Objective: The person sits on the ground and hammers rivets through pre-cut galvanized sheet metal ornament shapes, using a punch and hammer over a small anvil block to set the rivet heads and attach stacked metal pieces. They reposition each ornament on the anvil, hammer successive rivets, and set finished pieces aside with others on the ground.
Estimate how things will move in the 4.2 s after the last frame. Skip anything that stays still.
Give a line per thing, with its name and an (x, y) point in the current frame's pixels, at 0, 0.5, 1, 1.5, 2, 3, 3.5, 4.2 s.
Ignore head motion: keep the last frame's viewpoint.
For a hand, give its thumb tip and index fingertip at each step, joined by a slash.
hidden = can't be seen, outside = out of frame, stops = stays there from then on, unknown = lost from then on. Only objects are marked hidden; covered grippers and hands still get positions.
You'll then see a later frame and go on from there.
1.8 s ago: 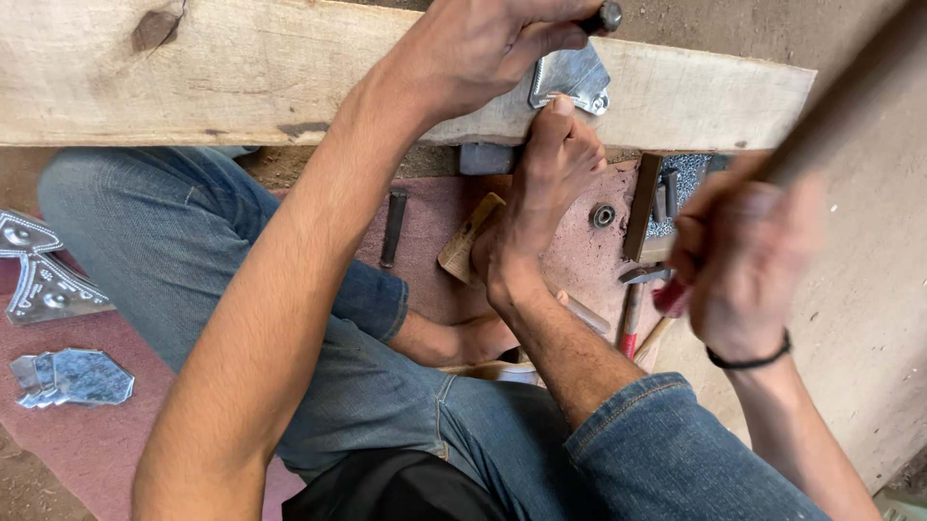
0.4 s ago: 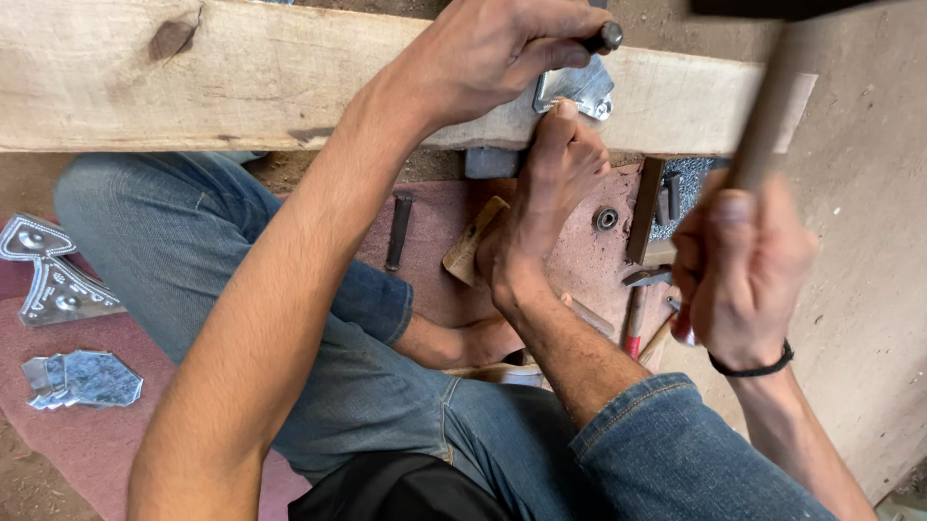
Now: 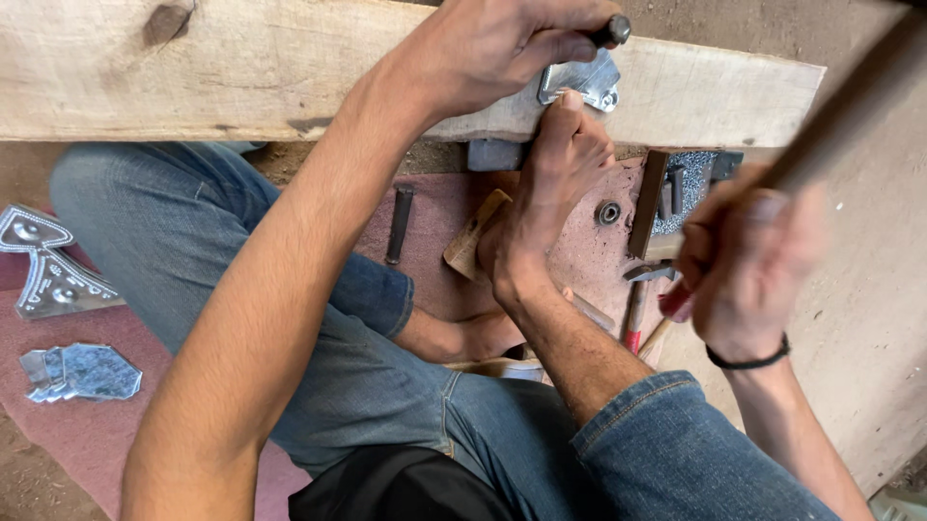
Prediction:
large wooden-handled hammer: (829, 127) (775, 115) (704, 123) (860, 157) (805, 170) (731, 183) (719, 177) (703, 173)
steel punch: (605, 33) (606, 37) (604, 43) (605, 47) (601, 1) outside outside outside
triangular embossed sheet metal ornament: (581, 80) (581, 80) (581, 80) (581, 80) (581, 80) (578, 52) (553, 50) (563, 61)
left hand: (585, 46)/(606, 23) (592, 57)/(606, 27) (588, 68)/(602, 42) (588, 61)/(612, 28) (590, 12)/outside (554, 14)/outside outside outside
right hand: (760, 199)/(718, 206) (737, 199)/(702, 213) (723, 202)/(695, 222) (769, 211)/(723, 215) (752, 263)/(693, 263) (705, 255)/(654, 271) (700, 248)/(644, 264) (687, 244)/(637, 263)

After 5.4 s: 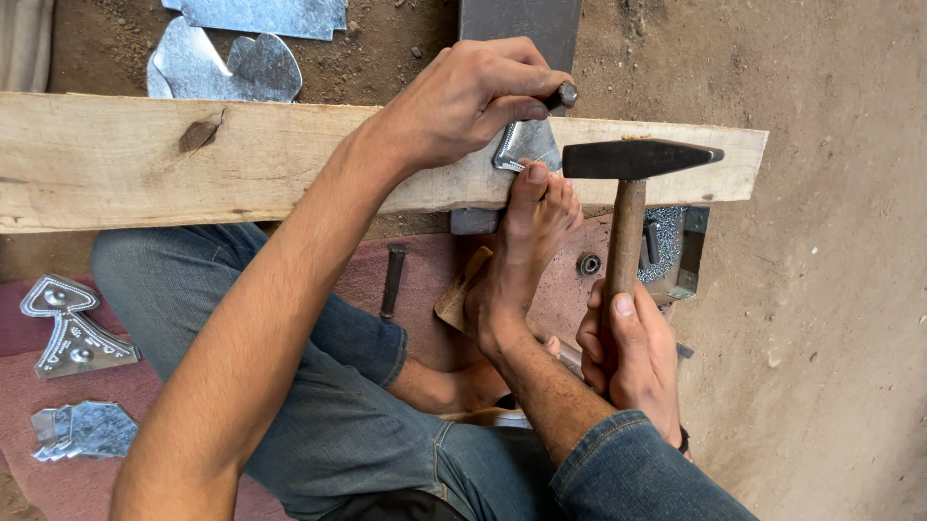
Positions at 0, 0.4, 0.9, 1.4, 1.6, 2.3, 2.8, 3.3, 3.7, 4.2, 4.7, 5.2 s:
large wooden-handled hammer: (627, 232) (862, 274) (735, 181) (722, 169) (647, 176) (716, 174) (647, 180) (691, 225) (681, 232) (662, 231) (648, 230) (643, 228)
steel punch: (559, 97) (560, 101) (560, 102) (561, 104) (558, 106) (562, 111) (559, 112) (531, 22) (527, 60) (503, 53) (491, 32) (561, 84)
left hand: (544, 108)/(572, 81) (543, 108)/(569, 85) (540, 114)/(568, 87) (545, 117)/(566, 94) (545, 121)/(567, 97) (545, 123)/(567, 101) (544, 128)/(562, 108) (531, 46)/(549, 10) (527, 80)/(545, 50) (518, 105)/(497, 63) (526, 73)/(493, 56) (551, 105)/(577, 79)
right hand: (626, 293)/(591, 301) (771, 296)/(722, 275) (697, 255)/(661, 260) (682, 256)/(648, 263) (675, 248)/(647, 262) (679, 253)/(647, 265) (672, 247)/(645, 261) (680, 294)/(630, 296) (671, 299)/(620, 305) (658, 297)/(610, 306) (649, 294)/(602, 305) (645, 293)/(600, 305)

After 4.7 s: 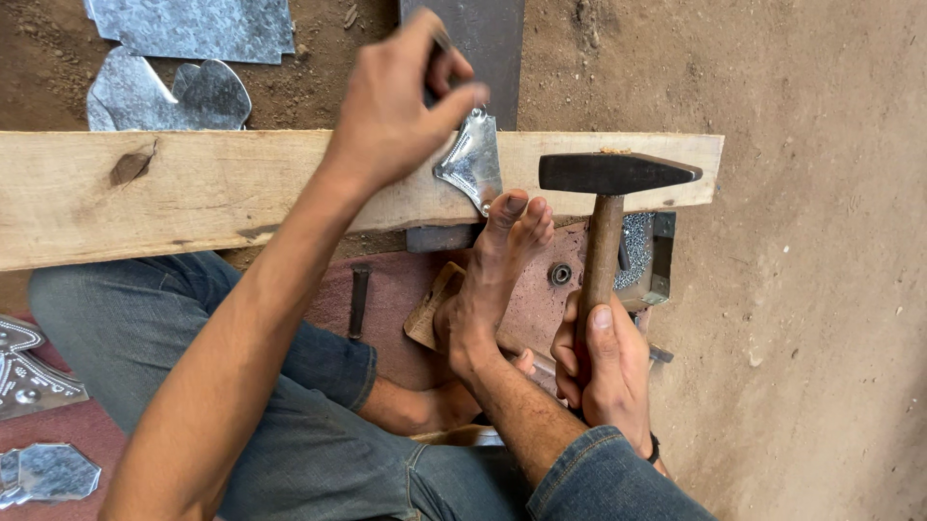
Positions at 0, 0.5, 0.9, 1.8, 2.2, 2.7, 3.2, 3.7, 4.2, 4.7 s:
large wooden-handled hammer: (604, 240) (599, 238) (596, 237) (590, 236) (794, 300) (722, 213) (714, 206) (630, 220) (605, 227) (599, 229)
steel punch: (439, 51) (504, 101) (499, 127) (506, 121) (508, 123) (509, 123) (511, 124) (453, 31) (466, 86) (424, 34)
left hand: (476, 90)/(442, 74) (496, 122)/(519, 95) (491, 140)/(511, 121) (494, 132)/(518, 106) (497, 135)/(517, 112) (496, 136)/(517, 113) (497, 138)/(515, 116) (451, 47)/(466, 40) (481, 125)/(454, 93) (470, 70)/(437, 67)
right hand: (607, 304)/(565, 316) (603, 303)/(563, 316) (598, 301)/(561, 317) (591, 302)/(560, 313) (711, 316)/(663, 288) (637, 291)/(604, 295) (643, 274)/(616, 268) (612, 290)/(577, 297) (598, 294)/(565, 304) (594, 292)/(559, 303)

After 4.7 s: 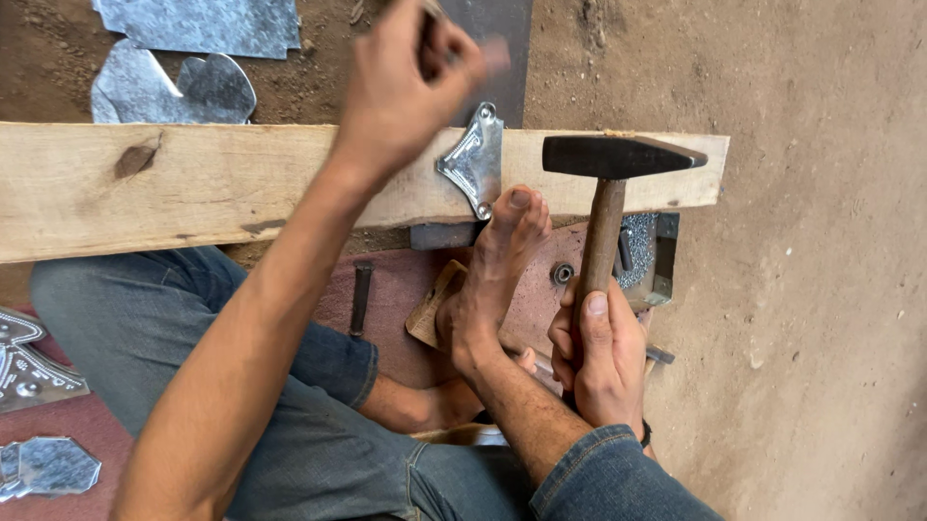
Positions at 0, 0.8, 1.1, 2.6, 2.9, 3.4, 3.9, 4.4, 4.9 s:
large wooden-handled hammer: (604, 227) (604, 228) (602, 227) (594, 233) (597, 232) (594, 234) (595, 233) (593, 233) (585, 232)
steel punch: (432, 29) (470, 118) (462, 60) (456, 118) (474, 86) (421, 140) (438, 73) (501, 82) (503, 117)
triangular embossed sheet metal ornament: (474, 159) (474, 159) (474, 159) (472, 158) (466, 158) (444, 145) (455, 160) (455, 172) (455, 172)
left hand: (477, 65)/(444, 62) (471, 132)/(484, 118) (472, 66)/(487, 69) (448, 153)/(447, 127) (438, 133)/(465, 94) (443, 170)/(405, 141) (466, 131)/(444, 94) (488, 102)/(512, 78) (496, 134)/(514, 107)

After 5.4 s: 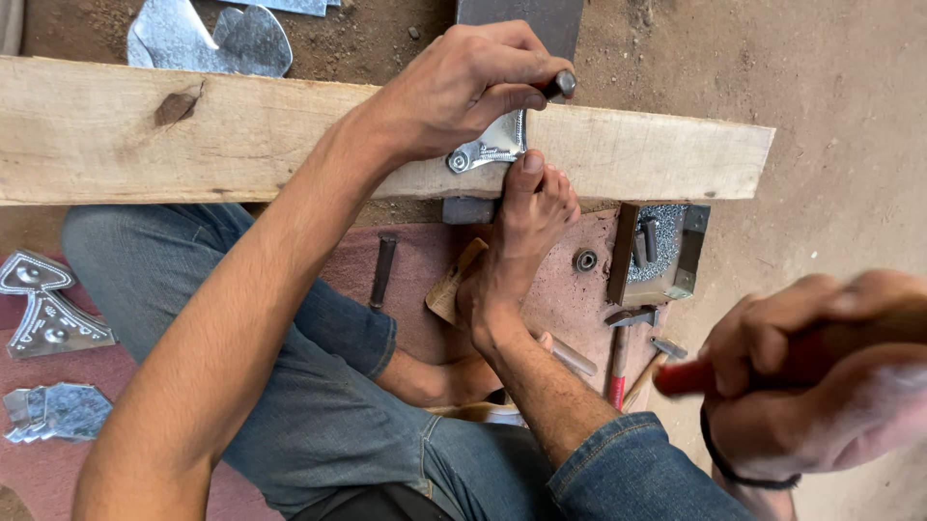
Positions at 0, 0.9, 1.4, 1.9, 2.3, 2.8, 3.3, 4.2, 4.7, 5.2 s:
large wooden-handled hammer: (876, 330) (758, 181) (753, 177) (678, 180) (645, 180) (656, 190) (846, 290) (776, 175) (666, 214) (637, 221)
steel punch: (555, 85) (559, 94) (561, 96) (561, 100) (559, 101) (553, 93) (560, 87) (561, 92) (464, 65) (492, 85)
triangular embossed sheet metal ornament: (494, 139) (494, 139) (494, 139) (494, 139) (494, 139) (494, 139) (494, 139) (494, 139) (494, 139) (511, 128)
left hand: (538, 101)/(570, 71) (543, 109)/(563, 91) (543, 113)/(564, 95) (545, 118)/(565, 98) (540, 119)/(562, 96) (539, 111)/(562, 84) (540, 105)/(567, 80) (537, 108)/(557, 83) (473, 45)/(473, 63) (467, 102)/(478, 77)
right hand: (809, 306)/(761, 288) (704, 260)/(660, 268) (707, 256)/(667, 264) (700, 258)/(660, 273) (649, 258)/(632, 276) (650, 262)/(620, 278) (757, 271)/(718, 274) (703, 256)/(675, 257) (649, 279)/(611, 289) (630, 282)/(589, 296)

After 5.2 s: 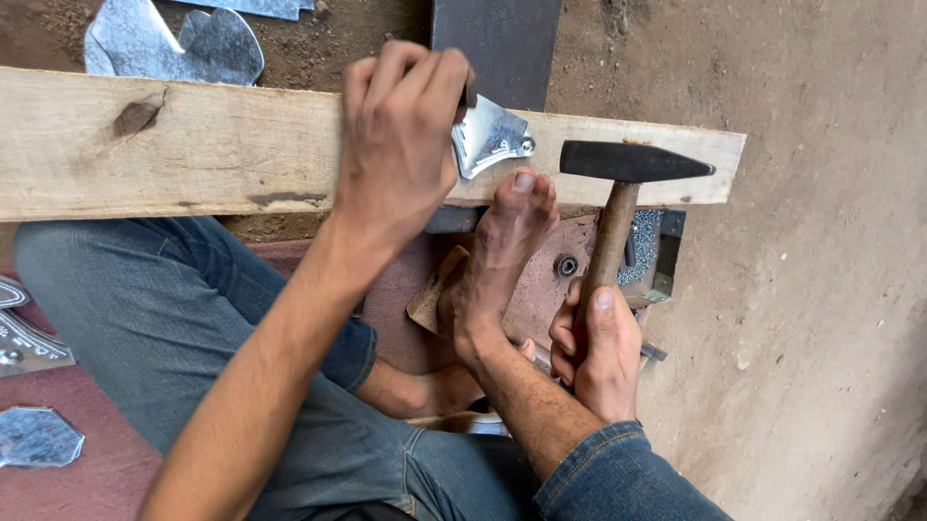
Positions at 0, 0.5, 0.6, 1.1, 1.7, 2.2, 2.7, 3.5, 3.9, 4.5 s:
large wooden-handled hammer: (614, 227) (610, 233) (609, 232) (611, 232) (636, 234) (699, 208) (798, 293) (683, 217) (646, 224) (637, 226)
steel punch: (469, 93) (480, 50) (491, 45) (541, 98) (535, 128) (536, 133) (536, 132) (535, 65) (510, 38) (548, 63)
triangular embossed sheet metal ornament: (488, 136) (495, 118) (495, 117) (484, 154) (484, 154) (484, 154) (484, 154) (484, 154) (490, 132) (481, 142)
left hand: (445, 109)/(454, 85) (482, 86)/(473, 57) (477, 73)/(482, 50) (527, 113)/(547, 95) (514, 137)/(544, 119) (515, 141)/(541, 123) (515, 145)/(541, 127) (510, 89)/(528, 90) (502, 97)/(500, 37) (534, 86)/(555, 72)
right hand: (609, 288)/(569, 302) (605, 291)/(567, 305) (604, 290)/(566, 304) (607, 293)/(568, 307) (630, 305)/(594, 309) (672, 300)/(636, 301) (696, 308)/(653, 302) (647, 286)/(615, 289) (629, 285)/(592, 295) (621, 289)/(585, 304)

